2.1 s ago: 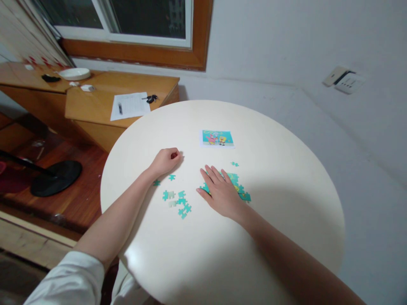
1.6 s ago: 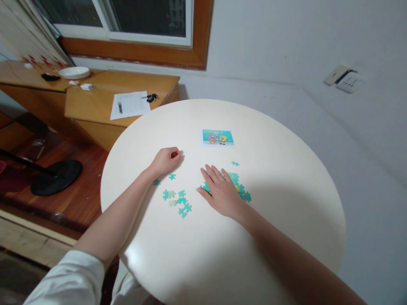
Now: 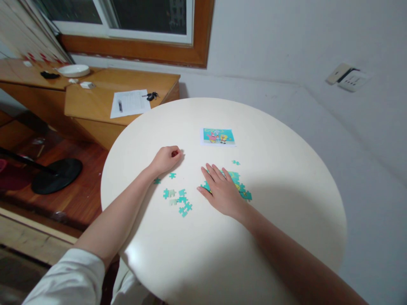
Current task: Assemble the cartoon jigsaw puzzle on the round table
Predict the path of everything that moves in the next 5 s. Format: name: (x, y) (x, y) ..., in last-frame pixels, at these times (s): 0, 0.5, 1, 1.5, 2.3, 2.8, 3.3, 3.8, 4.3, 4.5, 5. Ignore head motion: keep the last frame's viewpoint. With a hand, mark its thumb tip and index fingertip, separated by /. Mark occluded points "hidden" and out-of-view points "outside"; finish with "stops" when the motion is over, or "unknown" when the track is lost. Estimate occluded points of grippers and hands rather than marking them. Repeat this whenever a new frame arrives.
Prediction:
turquoise jigsaw piece: (172, 175) (172, 175) (172, 175) (172, 175) (172, 175) (172, 175) (172, 175) (173, 175) (175, 172) (175, 171) (177, 168)
left hand: (181, 154)/(179, 159) (182, 154)/(179, 159) (181, 154)/(180, 159) (181, 154)/(179, 159) (180, 154)/(179, 159) (179, 157)/(177, 160) (178, 163)/(173, 163) (173, 177)/(175, 172) (175, 175)/(175, 173) (174, 174)/(175, 171) (177, 171)/(176, 168)

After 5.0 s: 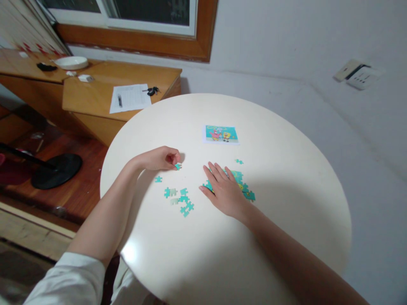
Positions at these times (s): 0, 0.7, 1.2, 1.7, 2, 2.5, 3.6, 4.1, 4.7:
turquoise jigsaw piece: (178, 166) (180, 160) stops
left hand: (178, 170)/(177, 166) (180, 162)/(183, 162) (180, 161)/(185, 160) (179, 158)/(185, 156) (179, 158)/(185, 156) (180, 159)/(182, 158) (182, 161)/(182, 159) stops

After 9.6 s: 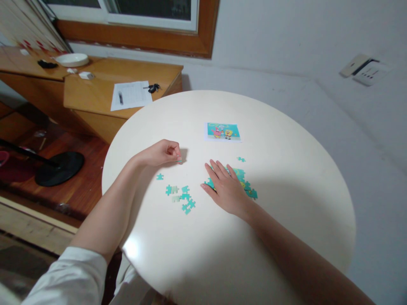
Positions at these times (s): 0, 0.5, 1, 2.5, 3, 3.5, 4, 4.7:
left hand: (182, 160)/(178, 160) (182, 155)/(186, 154) (182, 155)/(186, 156) (182, 154)/(186, 151) stops

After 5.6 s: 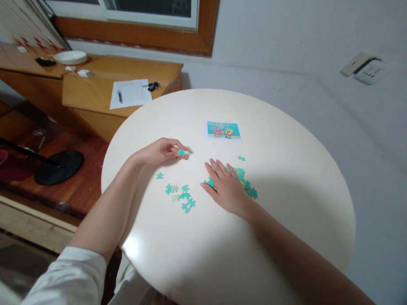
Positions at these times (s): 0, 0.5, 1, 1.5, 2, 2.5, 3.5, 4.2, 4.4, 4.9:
turquoise jigsaw piece: (181, 152) (181, 150) (173, 136) (165, 130) (159, 130) (160, 132) (160, 132) (155, 134) (155, 134) (160, 133)
bunch of loose jigsaw pieces: (181, 197) (181, 197) (181, 197) (181, 197) (181, 197) (181, 197) (185, 193) (177, 186) (176, 175) (185, 160)
turquoise jigsaw piece: (160, 175) (160, 175) (160, 175) (160, 175) (160, 175) (160, 175) (160, 175) (159, 171) (162, 159) (178, 147)
left hand: (182, 156)/(188, 153) (182, 153)/(187, 150) (175, 139)/(176, 134) (166, 134)/(167, 128) (162, 134)/(160, 127) (162, 136)/(161, 127) (159, 132)/(159, 128) (157, 131)/(157, 127) (157, 132)/(157, 127) (165, 137)/(165, 130)

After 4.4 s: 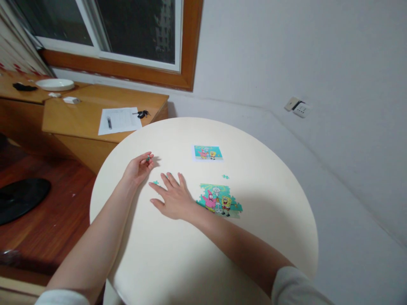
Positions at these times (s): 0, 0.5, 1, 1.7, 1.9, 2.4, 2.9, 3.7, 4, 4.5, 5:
turquoise jigsaw piece: (148, 158) (153, 158) (159, 161) (154, 162) (154, 162) (151, 161) (152, 161) hidden hidden (162, 159) (165, 160)
bunch of loose jigsaw pieces: (169, 197) (177, 182) (183, 184) stops
turquoise jigsaw piece: (156, 183) (170, 170) (173, 175) stops
left hand: (149, 157)/(149, 153) (158, 161)/(158, 155) (166, 162)/(165, 160) (161, 160)/(163, 161) (162, 159)/(163, 160) (165, 159)/(160, 158) (161, 158)/(162, 159) (164, 153)/(165, 153) (162, 153)/(162, 152) (166, 153)/(168, 154) (163, 152)/(171, 155)
right hand: (151, 200)/(151, 183) (159, 184)/(167, 167) (188, 164)/(194, 152) (238, 168)/(243, 161) unknown

